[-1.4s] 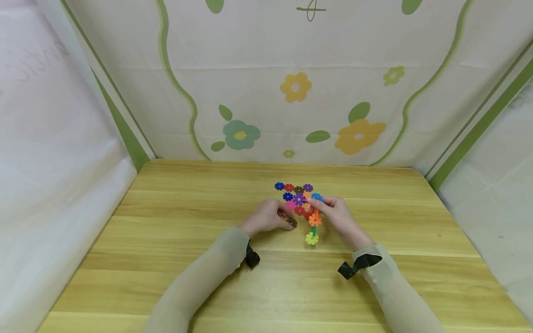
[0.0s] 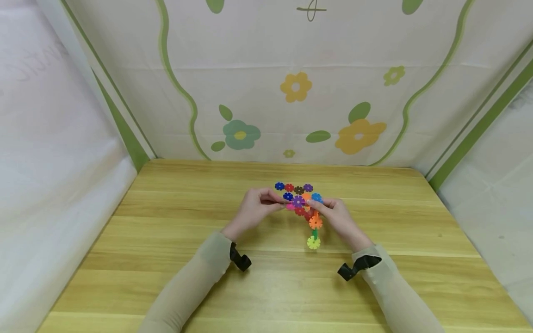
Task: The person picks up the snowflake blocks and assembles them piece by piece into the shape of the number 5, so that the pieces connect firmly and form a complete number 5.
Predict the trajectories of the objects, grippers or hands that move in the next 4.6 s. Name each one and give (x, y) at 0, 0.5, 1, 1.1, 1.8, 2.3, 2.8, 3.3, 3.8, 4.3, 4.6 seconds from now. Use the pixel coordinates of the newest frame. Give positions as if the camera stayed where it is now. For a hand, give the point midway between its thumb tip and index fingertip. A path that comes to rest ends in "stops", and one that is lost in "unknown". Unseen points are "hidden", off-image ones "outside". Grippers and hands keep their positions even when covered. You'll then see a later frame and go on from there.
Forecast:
brown snowflake block: (283, 203) (285, 206) (287, 206) (288, 206) (290, 206) (291, 207) (299, 201) stops
blue snowflake block: (279, 186) (279, 186) (279, 186) (279, 186) (279, 186) (279, 186) (279, 186) (279, 185) (280, 186) (277, 192) (282, 198)
left hand: (285, 206) (286, 208) (289, 210) (288, 210) (289, 210) (291, 208) (282, 185) (282, 186) (282, 189) (279, 192) (281, 198)
right hand: (311, 208) (310, 211) (309, 210) (308, 210) (300, 208) (301, 207) (309, 204) stops

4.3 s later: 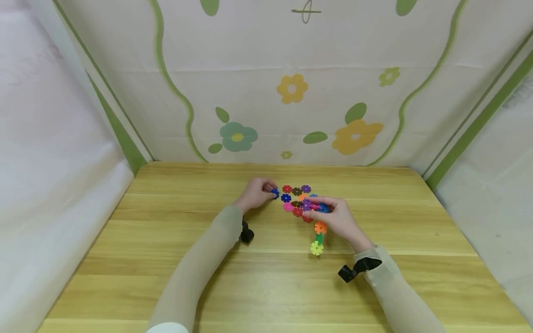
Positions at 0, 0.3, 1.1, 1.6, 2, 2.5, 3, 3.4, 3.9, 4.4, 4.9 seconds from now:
multicolored snowflake block chain: (320, 226) (320, 226) (319, 227) (317, 229) (316, 229) (314, 228) (315, 226) (306, 208) (279, 192) (260, 180) (256, 179)
brown snowflake block: (297, 203) (296, 204) (296, 206) (294, 207) (294, 207) (293, 207) (291, 211) (282, 215) (264, 207) (254, 199) (253, 197)
blue snowflake block: (275, 193) (280, 200) (285, 206) (285, 207) (285, 206) (284, 206) (281, 212) (275, 220) (258, 214) (253, 208) (252, 206)
left hand: (277, 194) (278, 200) (284, 204) (285, 204) (285, 204) (283, 203) (282, 213) (275, 224) (258, 216) (253, 213) (253, 211)
right hand: (307, 207) (306, 207) (305, 209) (303, 212) (302, 211) (302, 210) (300, 212) (290, 210) (279, 197) (304, 203) (308, 220)

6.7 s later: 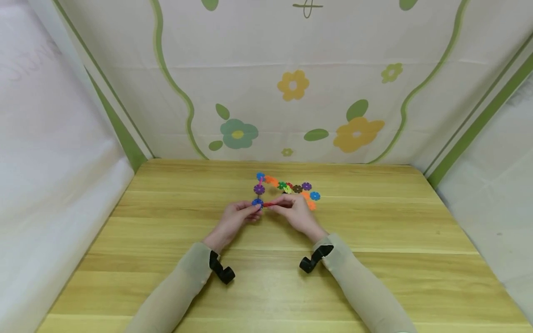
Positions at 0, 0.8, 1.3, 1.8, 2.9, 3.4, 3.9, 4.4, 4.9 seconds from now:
right hand: (269, 207) (268, 206) (271, 207) (270, 208) (269, 211) (270, 209) (271, 207) (303, 203) (296, 211)

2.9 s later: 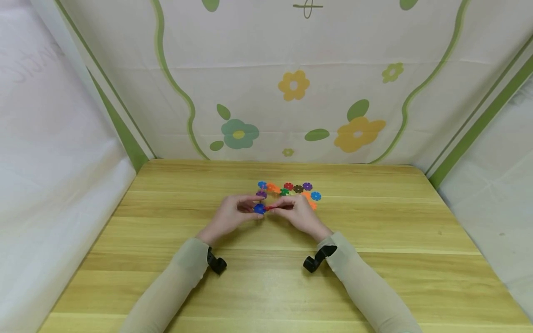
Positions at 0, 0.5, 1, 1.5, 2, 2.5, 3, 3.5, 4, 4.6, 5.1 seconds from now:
multicolored snowflake block chain: (264, 186) (262, 185) (261, 183) (260, 180) (260, 178) (261, 176) (263, 176) (262, 176) (263, 178) (257, 183) (249, 187)
red snowflake block: hidden hidden hidden (299, 209) (299, 208) (292, 198) (283, 202) stops
right hand: (270, 211) (270, 209) (272, 207) (304, 203) (297, 211) (291, 198) (284, 200) stops

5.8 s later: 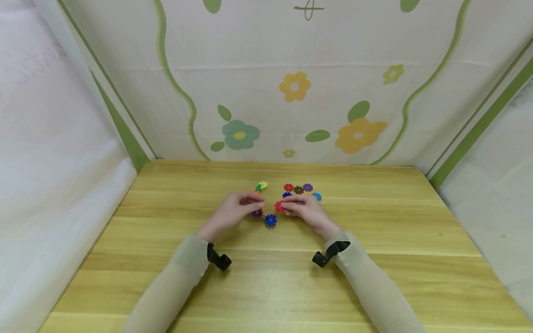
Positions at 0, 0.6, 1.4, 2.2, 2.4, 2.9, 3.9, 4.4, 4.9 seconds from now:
multicolored snowflake block chain: (257, 213) (258, 218) (260, 222) (261, 221) (261, 222) (258, 223) stops
left hand: (264, 205) (275, 208) stops
right hand: (282, 204) (280, 204) (292, 203) (290, 202) (288, 198) (286, 199) (284, 198) (285, 196) (290, 181)

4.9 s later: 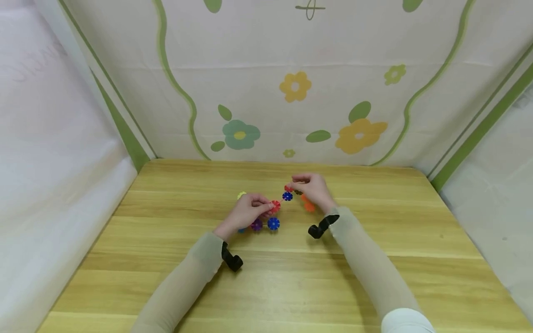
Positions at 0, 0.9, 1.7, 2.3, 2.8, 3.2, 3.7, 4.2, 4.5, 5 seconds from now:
right hand: (290, 181) (287, 190) (294, 186) (292, 192) stops

